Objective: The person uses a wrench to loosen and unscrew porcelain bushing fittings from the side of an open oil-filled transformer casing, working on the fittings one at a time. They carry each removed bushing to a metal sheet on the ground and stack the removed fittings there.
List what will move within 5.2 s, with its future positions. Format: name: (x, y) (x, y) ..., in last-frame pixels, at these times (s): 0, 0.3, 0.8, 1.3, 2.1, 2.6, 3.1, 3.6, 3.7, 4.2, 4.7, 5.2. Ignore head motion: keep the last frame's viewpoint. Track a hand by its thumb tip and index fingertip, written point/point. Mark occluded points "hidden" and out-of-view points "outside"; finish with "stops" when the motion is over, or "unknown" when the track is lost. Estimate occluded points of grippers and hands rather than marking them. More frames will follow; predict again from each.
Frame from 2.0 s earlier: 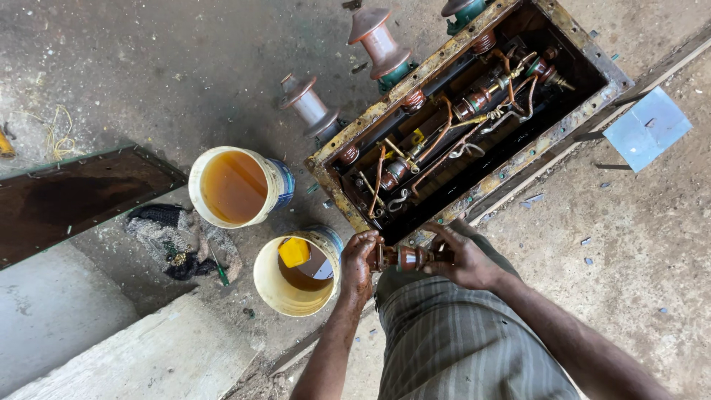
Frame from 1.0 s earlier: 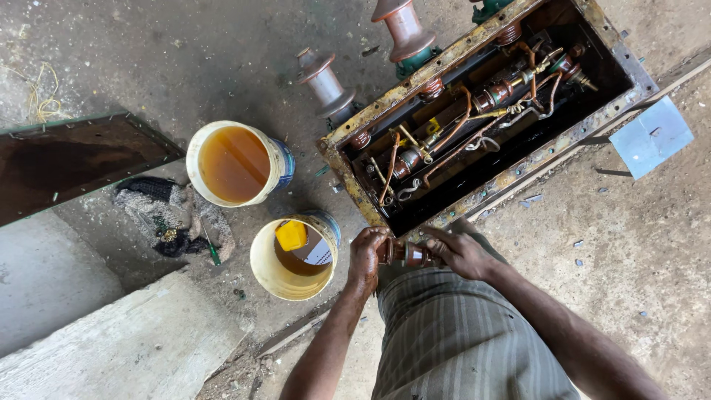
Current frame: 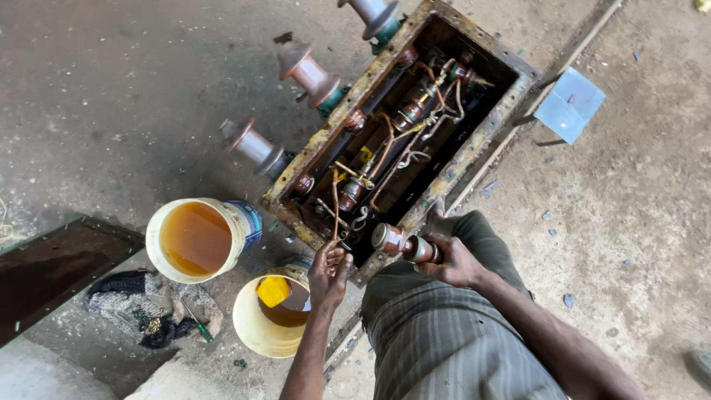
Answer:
brown porcelain bushing with metal cap: (408, 246) (411, 249) (482, 218) (514, 207) (500, 201) (479, 149) (423, 185) (428, 226) (422, 241) (425, 228) (528, 171) (571, 114)
brown porcelain bushing with brass stud: (352, 193) (352, 193) (352, 193) (345, 196) (378, 211) (402, 222) (434, 169) (448, 206) (445, 217) (452, 215) (538, 154) (591, 117)
brown porcelain bushing with metal cap: (413, 110) (413, 110) (413, 110) (413, 110) (413, 110) (413, 110) (413, 110) (406, 121) (405, 124) (464, 132) (579, 177) (596, 102)
left hand: (349, 256)/(337, 241) (383, 243)/(378, 231) (442, 224)/(423, 216) (361, 204)/(348, 185) (368, 200)/(348, 182) (405, 222)/(388, 219) (445, 187)/(436, 169) (443, 230)/(439, 197) (440, 244)/(434, 209) (451, 238)/(441, 205) (549, 185)/(543, 171) (600, 107)/(592, 104)
right hand: (419, 269)/(416, 250) (425, 264)/(417, 241) (505, 228)/(493, 211) (530, 225)/(526, 207) (518, 212)/(511, 189) (498, 156)/(488, 141) (452, 199)/(443, 161) (426, 125)/(392, 108) (425, 127)/(385, 115) (465, 156)/(460, 131) (562, 181)/(562, 181) (576, 109)/(578, 104)

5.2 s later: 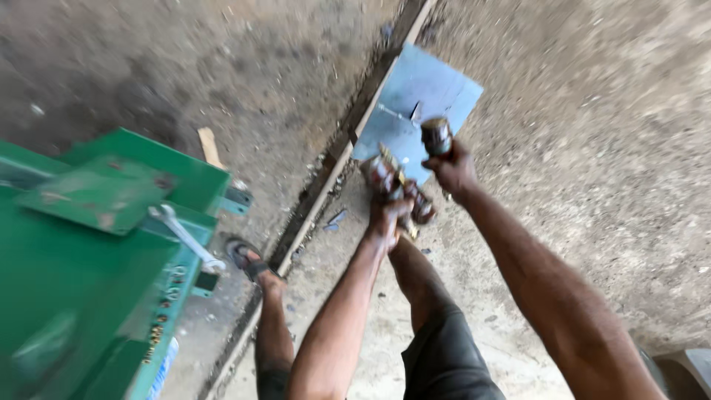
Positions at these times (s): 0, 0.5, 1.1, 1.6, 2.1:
brown porcelain bushing with metal cap: (386, 184) (387, 136) (403, 137) stops
brown porcelain bushing with brass stud: (414, 199) (413, 140) (423, 138) stops
brown porcelain bushing with metal cap: (439, 144) (423, 112) (437, 108) (430, 106) (430, 106)
left hand: (425, 187)/(426, 159) (410, 127)/(380, 117) (405, 154)/(369, 142) (369, 288)/(356, 273) outside
right hand: (407, 153)/(420, 127) (408, 126)/(425, 108) (415, 116)/(460, 82) (425, 191)/(446, 160) outside

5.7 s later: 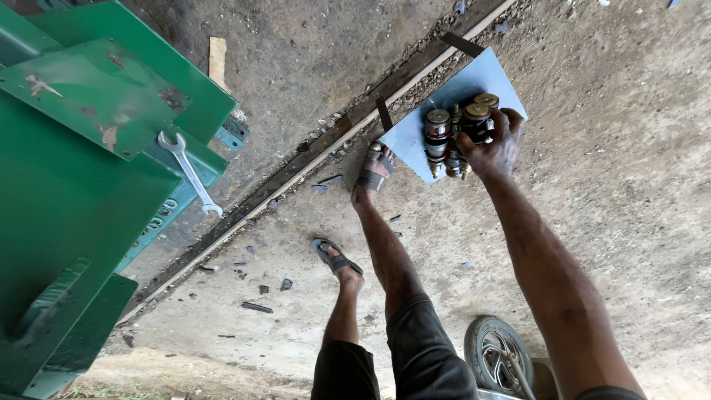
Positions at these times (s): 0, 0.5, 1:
right hand: (453, 130)/(490, 92) (453, 116)/(513, 75) (493, 103)/(517, 102)

